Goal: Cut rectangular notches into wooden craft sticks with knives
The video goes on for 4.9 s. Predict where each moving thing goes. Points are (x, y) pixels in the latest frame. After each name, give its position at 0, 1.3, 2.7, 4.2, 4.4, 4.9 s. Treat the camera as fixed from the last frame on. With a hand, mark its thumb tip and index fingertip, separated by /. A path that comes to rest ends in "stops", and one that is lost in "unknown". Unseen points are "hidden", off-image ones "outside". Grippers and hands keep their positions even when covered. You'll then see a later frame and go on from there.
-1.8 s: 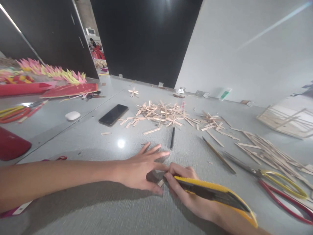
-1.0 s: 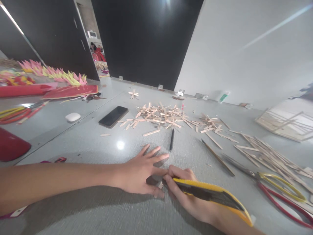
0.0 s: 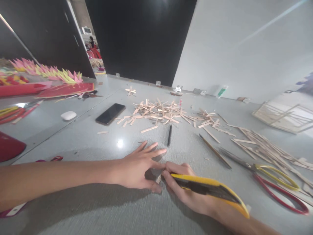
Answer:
yellow and black utility knife: (204, 186) hidden (201, 180) (198, 176) (199, 177) (200, 180)

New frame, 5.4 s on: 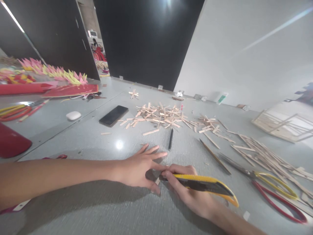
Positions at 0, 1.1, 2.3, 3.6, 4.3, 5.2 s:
yellow and black utility knife: (200, 183) (202, 192) (203, 189) (202, 187) (203, 186) (205, 195)
left hand: (164, 200)/(173, 169) (163, 198)/(170, 175) unknown
right hand: (165, 174)/(164, 184) (165, 175)/(166, 187) (165, 173)/(170, 189) (164, 176)/(171, 190) (167, 173)/(170, 187) (165, 181)/(170, 193)

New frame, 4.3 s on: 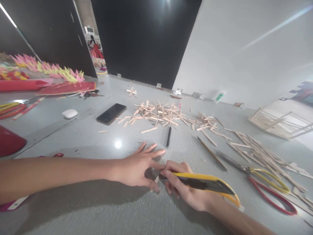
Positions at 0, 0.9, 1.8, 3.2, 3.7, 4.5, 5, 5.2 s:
yellow and black utility knife: (201, 182) (202, 190) (199, 188) (200, 182) (201, 186) (203, 182) (198, 174) (184, 180)
wooden craft stick: (157, 179) (158, 179) (158, 180) (158, 180) (157, 180) (164, 190) (164, 190) (163, 181)
left hand: (162, 196)/(168, 176) (163, 197)/(167, 177) (162, 197)/(166, 178) (163, 198)/(171, 173) (161, 200)/(171, 171) (197, 196)/(196, 179) (191, 183)/(190, 174) (172, 173)/(179, 170)
right hand: (165, 170)/(167, 184) (163, 177)/(168, 190) (162, 175)/(167, 187) (165, 171)/(168, 185) (163, 175)/(170, 188) (170, 193)/(173, 199) (201, 190)/(191, 167) (198, 183)/(194, 188)

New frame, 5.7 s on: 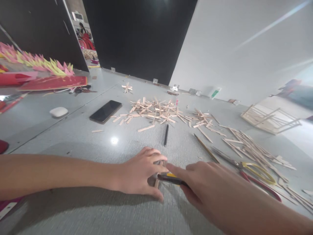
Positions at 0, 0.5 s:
wooden craft stick: (158, 178) (164, 180)
left hand: (166, 206)/(170, 175) (169, 208)/(170, 167)
right hand: (192, 183)/(180, 186) (201, 194)/(182, 190)

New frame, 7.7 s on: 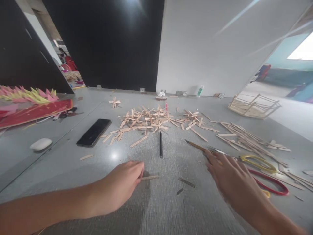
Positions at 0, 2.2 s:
yellow and black utility knife: (223, 164) (231, 176)
wooden craft stick: (147, 178) (155, 164)
left hand: (136, 178)/(138, 182) (158, 176)/(156, 175)

